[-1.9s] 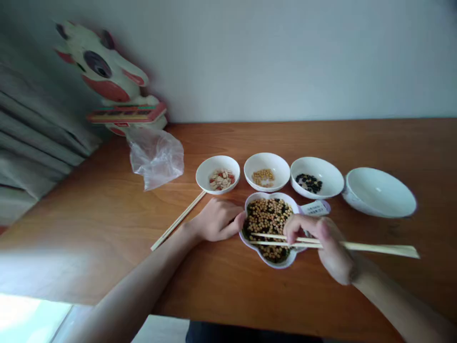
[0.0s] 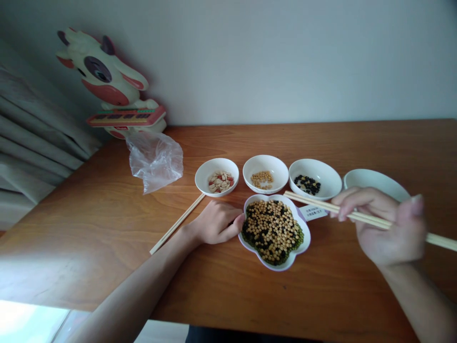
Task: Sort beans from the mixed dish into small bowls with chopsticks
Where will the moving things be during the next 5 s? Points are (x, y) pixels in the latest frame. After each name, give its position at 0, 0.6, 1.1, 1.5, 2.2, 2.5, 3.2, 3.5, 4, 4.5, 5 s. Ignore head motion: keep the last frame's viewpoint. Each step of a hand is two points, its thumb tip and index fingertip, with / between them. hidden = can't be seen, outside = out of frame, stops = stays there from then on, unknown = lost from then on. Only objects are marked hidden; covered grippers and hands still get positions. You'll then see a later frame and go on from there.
pair of wooden chopsticks: (368, 218) (328, 243) (326, 245) (325, 245) (324, 245) (324, 246) (349, 241) (391, 208) (352, 243) (331, 244) (327, 246)
right hand: (410, 192)/(343, 217) (321, 223)/(296, 250) (319, 222)/(295, 250) (318, 224)/(293, 251) (319, 224)/(294, 250) (321, 227)/(293, 250) (380, 218)/(318, 242) outside/(370, 204) (356, 216)/(317, 252) (319, 224)/(296, 250) (315, 225)/(293, 249)

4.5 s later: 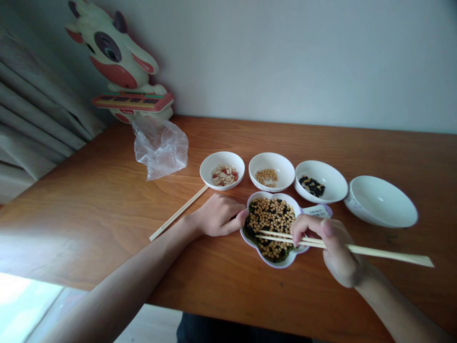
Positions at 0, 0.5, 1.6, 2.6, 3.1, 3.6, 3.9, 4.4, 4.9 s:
pair of wooden chopsticks: (336, 247) (332, 248) (364, 228) (333, 243) (332, 246) (332, 245) (331, 247) (328, 248) (324, 251)
right hand: (326, 226)/(299, 249) (322, 226)/(295, 248) (410, 202)/(341, 228) (330, 220)/(301, 248) (332, 225)/(298, 245) (329, 224)/(297, 246) (335, 226)/(296, 246) (328, 228)/(293, 249) (326, 232)/(291, 250)

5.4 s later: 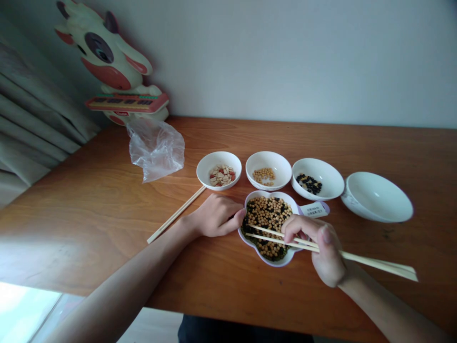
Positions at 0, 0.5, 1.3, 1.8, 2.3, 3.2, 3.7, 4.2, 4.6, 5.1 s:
pair of wooden chopsticks: (321, 250) (323, 249) (336, 249) (406, 211) (323, 245) (315, 248) (313, 242) stops
right hand: (323, 230)/(289, 246) (324, 231)/(291, 248) (342, 229)/(299, 248) (443, 190)/(359, 194) (317, 229)/(289, 242) (314, 235)/(284, 244) (315, 226)/(283, 243) stops

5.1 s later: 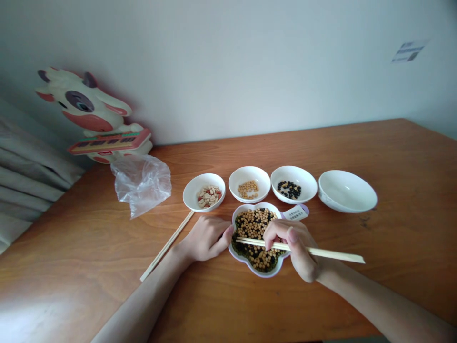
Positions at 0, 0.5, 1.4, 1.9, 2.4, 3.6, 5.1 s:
pair of wooden chopsticks: (293, 248) (297, 247) (295, 251) (293, 247) (293, 250) (370, 200) (326, 199)
right hand: (289, 234)/(271, 253) (294, 232)/(272, 248) (290, 238)/(272, 253) (287, 233)/(270, 252) (285, 237)/(270, 254) (371, 174)/(330, 193) (313, 183)/(303, 192)

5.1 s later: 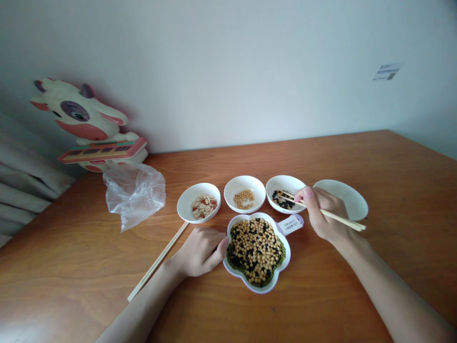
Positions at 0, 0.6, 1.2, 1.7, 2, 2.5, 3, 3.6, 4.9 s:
pair of wooden chopsticks: (319, 210) (319, 207) (318, 216) (329, 204) (324, 200) (344, 208) (341, 191) (330, 197) (331, 199)
right hand: (306, 193)/(297, 202) (307, 191)/(296, 202) (321, 194)/(291, 207) (322, 184)/(305, 202) (319, 181)/(300, 197) (352, 184)/(310, 200) (335, 169)/(309, 193) (316, 180)/(305, 201) (320, 179)/(302, 203)

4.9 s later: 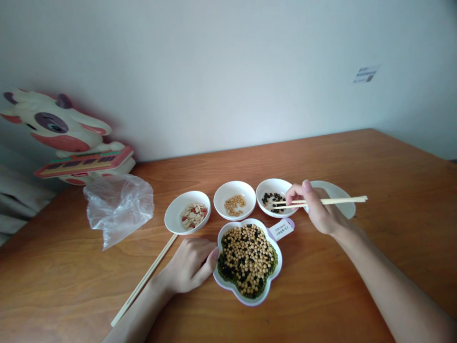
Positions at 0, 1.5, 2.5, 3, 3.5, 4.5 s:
pair of wooden chopsticks: (318, 202) (328, 201) (319, 205) (315, 204) (320, 203) (333, 205)
right hand: (306, 183)/(291, 207) (307, 187)/(303, 202) (299, 193)/(294, 202) (298, 192)/(291, 203) (306, 186)/(295, 201) (333, 182)/(297, 200)

